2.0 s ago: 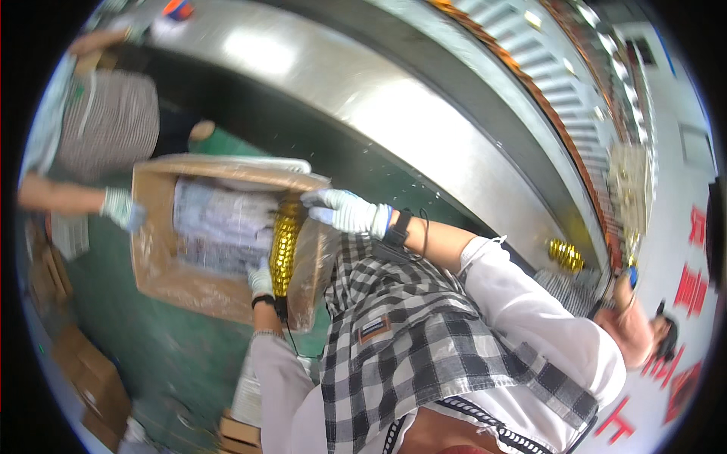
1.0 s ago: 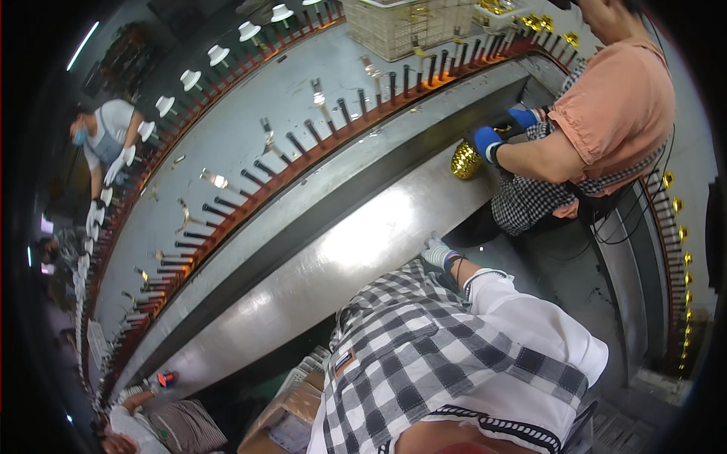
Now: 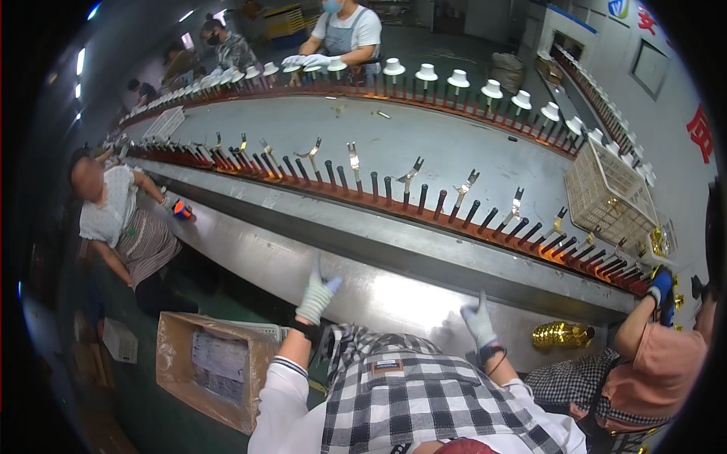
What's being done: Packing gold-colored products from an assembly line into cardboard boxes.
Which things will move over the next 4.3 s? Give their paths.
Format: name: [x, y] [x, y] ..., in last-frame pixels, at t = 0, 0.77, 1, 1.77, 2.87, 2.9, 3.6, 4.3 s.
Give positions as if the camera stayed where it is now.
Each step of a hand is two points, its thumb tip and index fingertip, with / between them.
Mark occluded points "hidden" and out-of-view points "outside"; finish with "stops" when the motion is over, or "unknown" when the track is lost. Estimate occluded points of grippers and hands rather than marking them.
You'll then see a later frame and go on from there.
left hand: [339, 278]/[315, 252] [259, 225]/[202, 176] [263, 229]/[207, 180] [263, 228]/[209, 181] [319, 258]/[285, 208] [317, 252]/[281, 201] [240, 167]/[176, 108] [228, 182]/[163, 128]
right hand: [463, 311]/[483, 292] [364, 223]/[404, 160] [358, 222]/[402, 159] [355, 223]/[396, 160] [410, 264]/[453, 225] [409, 260]/[455, 221] [375, 161]/[439, 83] [369, 171]/[419, 86]

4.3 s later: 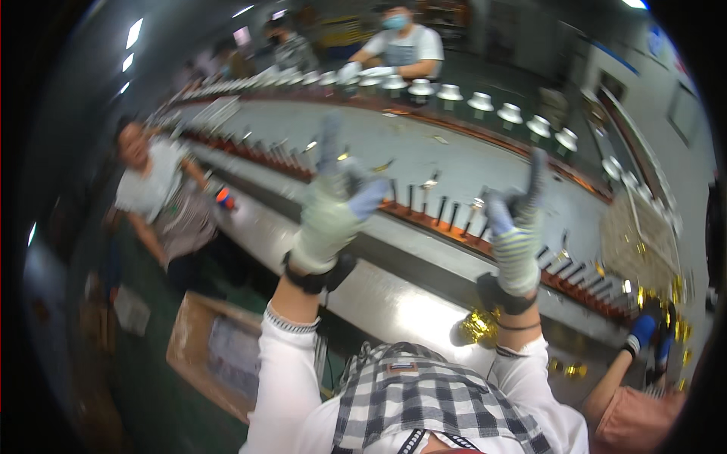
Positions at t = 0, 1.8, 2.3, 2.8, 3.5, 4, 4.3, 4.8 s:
left hand: [384, 184]/[330, 117] [379, 218]/[325, 147] [379, 220]/[330, 152] [390, 229]/[349, 166] [387, 241]/[331, 181] [287, 219]/[202, 177] [259, 250]/[177, 214] [253, 259]/[173, 223]
right hand: [493, 200]/[536, 151] [483, 220]/[519, 176] [484, 223]/[519, 181] [483, 232]/[512, 191] [430, 235]/[461, 181] [322, 206]/[340, 125] [295, 233]/[307, 152] [285, 239]/[294, 159]

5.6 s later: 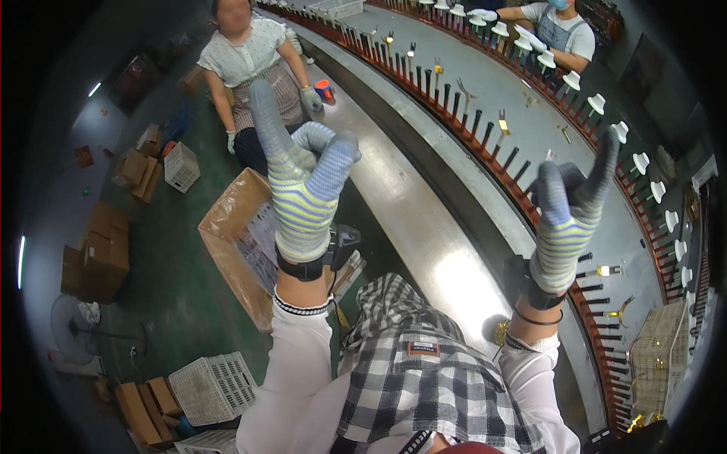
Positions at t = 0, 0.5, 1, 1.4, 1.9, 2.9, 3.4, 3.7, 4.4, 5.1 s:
tall stack of gold bell-shaped parts: [527, 340] [527, 340] [527, 340] [551, 268] [550, 264] [534, 309] [535, 256] [526, 269] [494, 288] [486, 303]
short stack of gold bell-shaped parts: hidden hidden [530, 264] [524, 259] [517, 254] [502, 262] [498, 267] [497, 278] [467, 286] [441, 296]
left hand: [351, 146]/[262, 90] [367, 152]/[288, 83] [438, 256]/[435, 221] [507, 271]/[508, 233] [509, 266]/[511, 240] [489, 290]/[492, 294] [487, 255]/[488, 265] [496, 261]/[506, 266] [473, 288]/[478, 285] [426, 277]/[439, 278]
right hand: [545, 168]/[605, 128] [521, 170]/[584, 125] [494, 275]/[513, 252] [526, 271]/[539, 252] [522, 261]/[541, 253] [521, 323]/[533, 306] [533, 254]/[539, 241] [535, 262]/[542, 248] [505, 279]/[511, 268] [517, 286]/[506, 271]

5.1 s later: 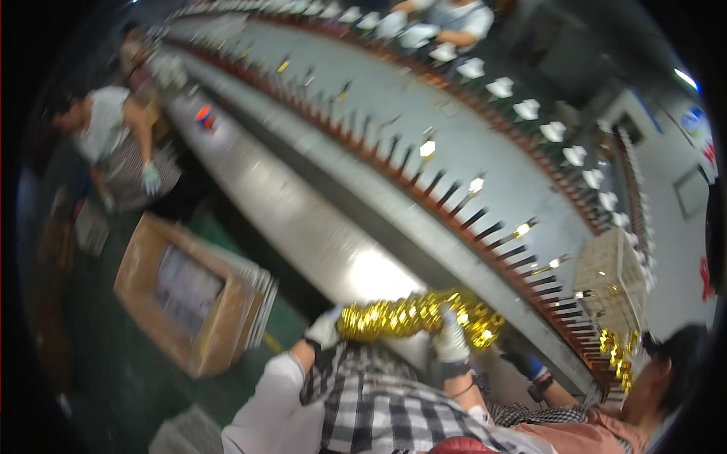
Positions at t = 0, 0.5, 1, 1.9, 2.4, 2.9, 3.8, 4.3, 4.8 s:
tall stack of gold bell-shaped parts: [418, 313] [387, 304] [307, 273] [305, 315] [281, 325] hidden hidden hidden hidden
short stack of gold bell-shaped parts: [361, 322] [312, 319] [267, 310] [263, 348] hidden hidden hidden hidden hidden
tall stack of gold bell-shaped parts: hidden [498, 374] [498, 374] [498, 374] [498, 374] [498, 374] [514, 295] [476, 320] [430, 343]
short stack of gold bell-shaped parts: hidden hidden hidden hidden hidden [501, 309] [454, 292] [391, 294] [376, 294]
left hand: [344, 304]/[358, 306] [291, 302]/[301, 298] [245, 307]/[258, 311] [293, 325]/[273, 306] [270, 336]/[251, 326] [291, 261]/[293, 251] [457, 303]/[456, 290] [385, 302]/[384, 269] [379, 333]/[388, 346]
right hand: [446, 305]/[432, 294] [441, 282]/[412, 271] [318, 238]/[314, 243] [337, 298]/[347, 291] [347, 205]/[351, 188] [396, 308]/[398, 300] [464, 309]/[480, 304] [407, 317]/[423, 302] [395, 358]/[408, 347]

